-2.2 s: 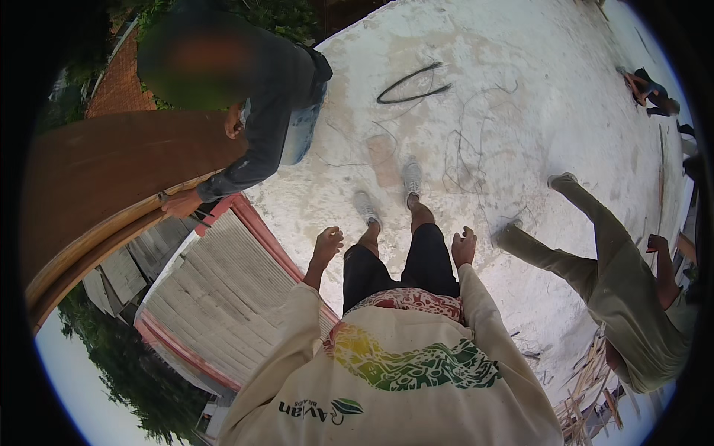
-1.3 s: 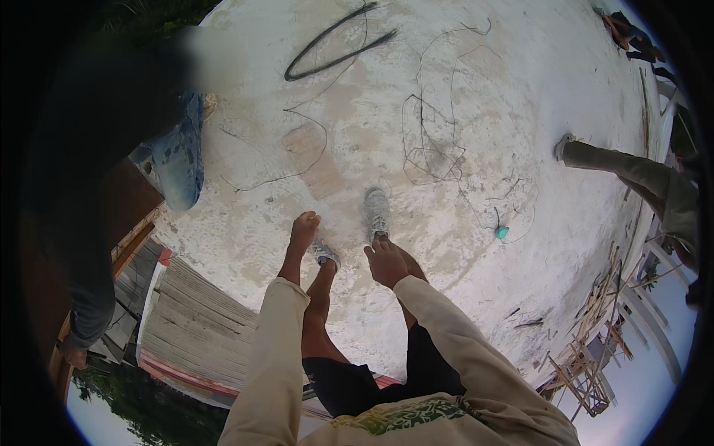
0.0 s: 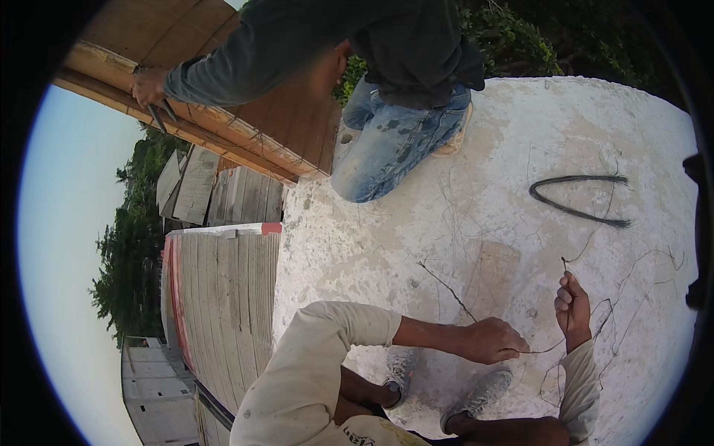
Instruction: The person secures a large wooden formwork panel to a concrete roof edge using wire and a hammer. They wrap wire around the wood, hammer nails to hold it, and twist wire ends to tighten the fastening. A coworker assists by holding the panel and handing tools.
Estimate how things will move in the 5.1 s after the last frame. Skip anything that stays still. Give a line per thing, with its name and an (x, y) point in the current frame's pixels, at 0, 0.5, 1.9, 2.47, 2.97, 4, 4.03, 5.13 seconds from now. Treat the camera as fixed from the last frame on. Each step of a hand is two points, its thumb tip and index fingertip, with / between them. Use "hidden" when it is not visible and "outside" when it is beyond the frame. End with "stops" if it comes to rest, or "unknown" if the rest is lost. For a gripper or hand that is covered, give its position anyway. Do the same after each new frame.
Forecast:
long metal pincers: (158, 110) (158, 110) (158, 110) (158, 110) (158, 110) (158, 110) (158, 110) (169, 97)
long kinked piece of scrap wire: (549, 349) (578, 304) (539, 290) stops
left hand: (515, 352)/(525, 346) (484, 314)/(496, 299) (360, 359)/(357, 327) (385, 377)/(377, 345) (379, 369)/(379, 356) (103, 154)/(116, 155) (98, 138)/(111, 139) (141, 91)/(139, 88)
right hand: (573, 275)/(568, 271) (656, 258)/(654, 256) (534, 219)/(540, 193) (389, 255)/(393, 230) (266, 210)/(280, 194) (241, 273)/(253, 252) (229, 261)/(243, 241) (189, 145)/(200, 124)

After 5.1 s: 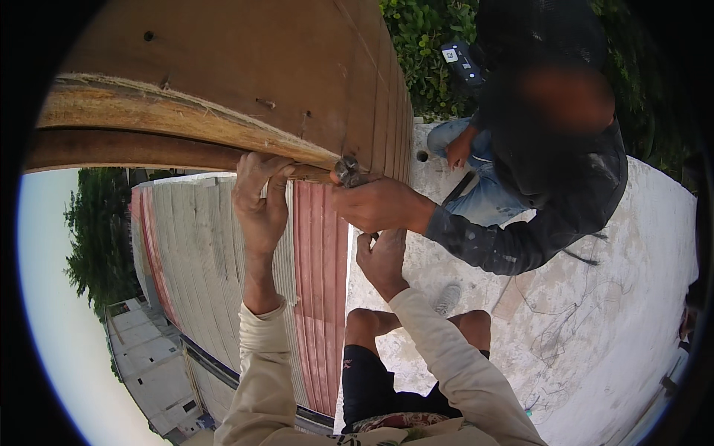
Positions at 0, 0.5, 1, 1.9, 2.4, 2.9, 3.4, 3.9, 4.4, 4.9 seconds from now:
long metal pincers: (357, 190) (354, 162) (371, 189) (381, 193) (384, 189) (401, 192) (374, 207) (399, 187) (371, 167) (341, 174)
twisted tie wire with long ends: (318, 165) (318, 165) (318, 165) (370, 245) (374, 275) (380, 292) (339, 276) (435, 247) (417, 270) (413, 277)
left hand: (293, 168)/(287, 161) (306, 145)/(285, 148) (296, 131)/(280, 134) (357, 201)/(378, 162) (379, 254)/(377, 236) (376, 246)/(375, 219) (327, 159)/(374, 179) (378, 141)/(382, 155) (382, 159)/(376, 157) (330, 124)/(349, 140)
right hand: (364, 232)/(381, 212) (376, 226)/(392, 206) (384, 220)/(404, 204) (386, 233)/(380, 219) (392, 227)/(384, 192) (402, 225)/(397, 186) (369, 256)/(363, 239) (388, 247)/(394, 221) (367, 205)/(368, 174) (348, 212)/(341, 220)

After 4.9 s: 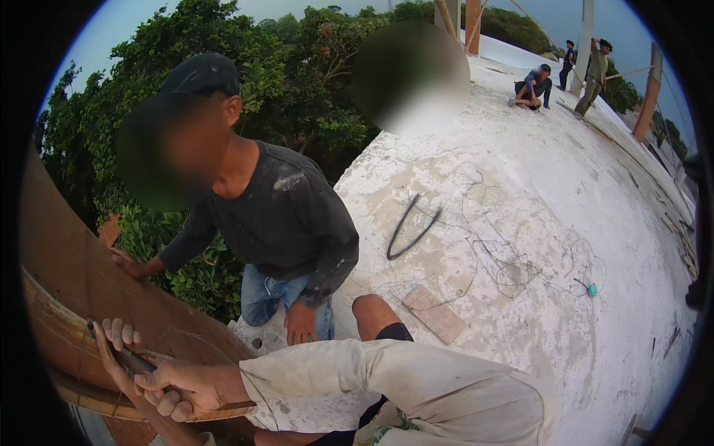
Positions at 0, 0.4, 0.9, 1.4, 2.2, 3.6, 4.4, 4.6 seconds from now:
long metal pincers: (132, 360) (145, 372) (153, 362) (143, 348) (140, 328) (144, 360) (154, 364) (148, 359)
twisted tie wire with long ends: (240, 381) (239, 387) (238, 395) (253, 389) (167, 358) (226, 402) stops
left hand: (98, 322)/(111, 326) (96, 318)/(109, 338) (102, 317)/(116, 332) (110, 308)/(123, 318) (106, 309)/(123, 298) (134, 348)/(132, 339) (116, 320)/(124, 335) (121, 318)/(134, 336)
right hand: (136, 373)/(145, 388) (161, 334)/(158, 338) (211, 387)/(199, 379) (170, 380)/(158, 351) (142, 343)/(131, 337) (162, 381)/(156, 368) (158, 387)/(168, 379) (164, 385)/(166, 374)

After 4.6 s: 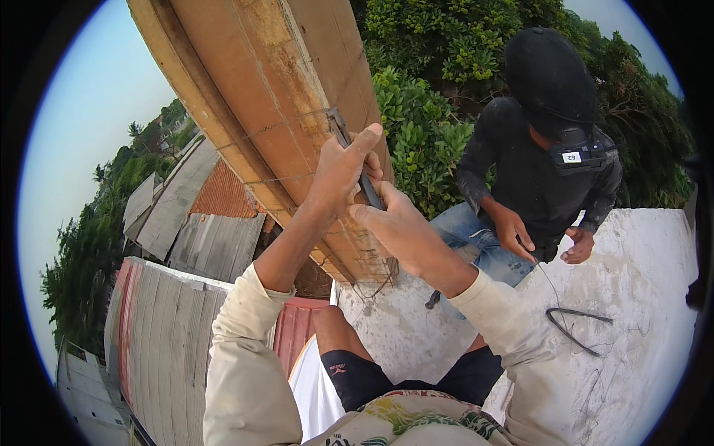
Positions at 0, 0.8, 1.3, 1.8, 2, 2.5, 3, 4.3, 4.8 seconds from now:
long metal pincers: (361, 176) (347, 166) (350, 169) (348, 186) (353, 184) (350, 180) (356, 177) (342, 191) (366, 194)
twisted tie wire with long ends: (389, 271) (359, 265) (366, 273) (356, 277) (370, 280) (370, 280) (380, 283) (350, 292) (393, 286)
left hand: (373, 126)/(367, 150) (356, 154)/(353, 173) (359, 150)/(352, 167) (356, 128)/(355, 147) (362, 130)/(360, 149) (303, 165)/(307, 156) (348, 123)/(372, 132) (361, 131)/(366, 140) (357, 130)/(377, 145)
right hand: (352, 207)/(360, 202) (345, 209)/(351, 182) (347, 208)/(350, 178) (333, 209)/(327, 209) (333, 217)/(346, 201) (337, 222)/(346, 210) (347, 214)/(348, 211) (329, 218)/(323, 230) (377, 206)/(362, 212)

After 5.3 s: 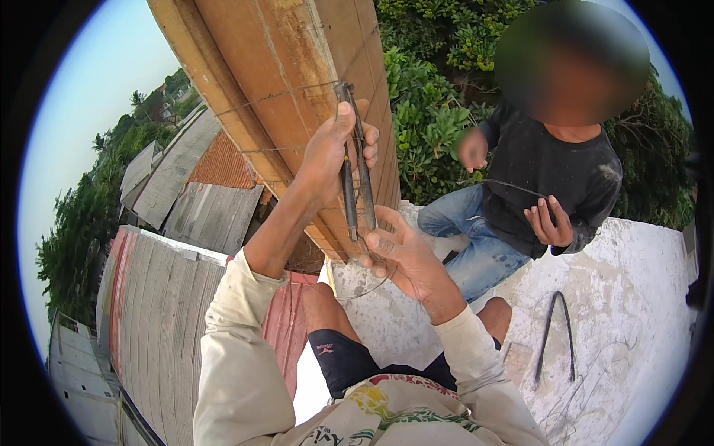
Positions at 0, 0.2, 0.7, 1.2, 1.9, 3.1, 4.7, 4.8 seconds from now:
long metal pincers: (355, 165) (342, 159) (353, 193) (255, 166) (475, 159) (416, 148) stops
twisted tie wire with long ends: (379, 273) (391, 241) (414, 212) (347, 213) (351, 108) (372, 114) (362, 103) (363, 103)
left hand: (345, 103)/(371, 111) (353, 111)/(363, 111) (360, 157)/(363, 144) (278, 164)/(273, 133) (350, 113)/(359, 112) (370, 121)/(377, 109) (346, 97)/(356, 83) (345, 94)/(359, 83)
right hand: (376, 226)/(370, 211) (406, 252)/(392, 229) (426, 221)/(414, 209) (364, 249)/(364, 214) (451, 195)/(469, 201) (432, 182)/(434, 154) (399, 191)/(433, 184) (400, 191)/(434, 184)

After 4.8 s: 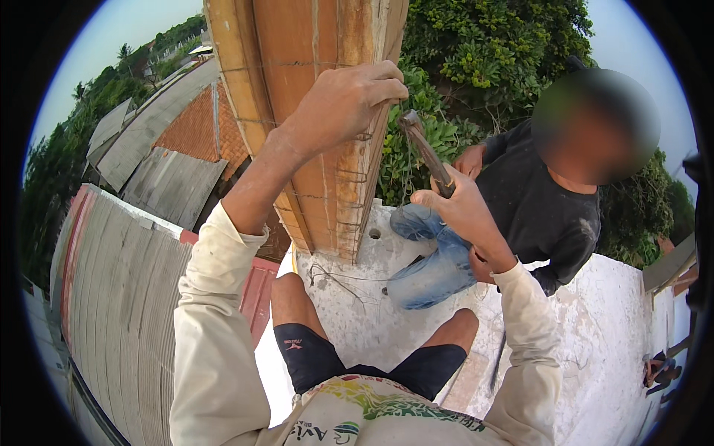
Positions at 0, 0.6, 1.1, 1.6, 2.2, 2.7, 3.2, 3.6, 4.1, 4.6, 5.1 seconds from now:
long metal pincers: (432, 163) (451, 147) (434, 136) (419, 140) (428, 135) (426, 131) (416, 142) (415, 138) (424, 145) (414, 154) (426, 152)
twisted tie wire with long ends: (402, 104) (424, 91) (404, 94) (396, 94) (408, 91) (402, 90) (396, 97) (398, 95) (404, 103) (394, 98) (391, 97)
left hand: (386, 90)/(404, 83) (400, 89)/(404, 89) (386, 82)/(391, 78) (387, 85)/(392, 82) (382, 83)/(390, 82) (381, 80)/(386, 78) (379, 84)/(389, 82) stops
right hand: (410, 198)/(440, 196) (439, 168)/(452, 174) (442, 162)/(448, 161) (429, 163)/(437, 163) (432, 162)/(438, 160) (432, 161)/(439, 156) (426, 166)/(435, 161) (420, 169)/(427, 163) (424, 171)/(431, 164) (424, 165)/(431, 165) (424, 182)/(431, 174)

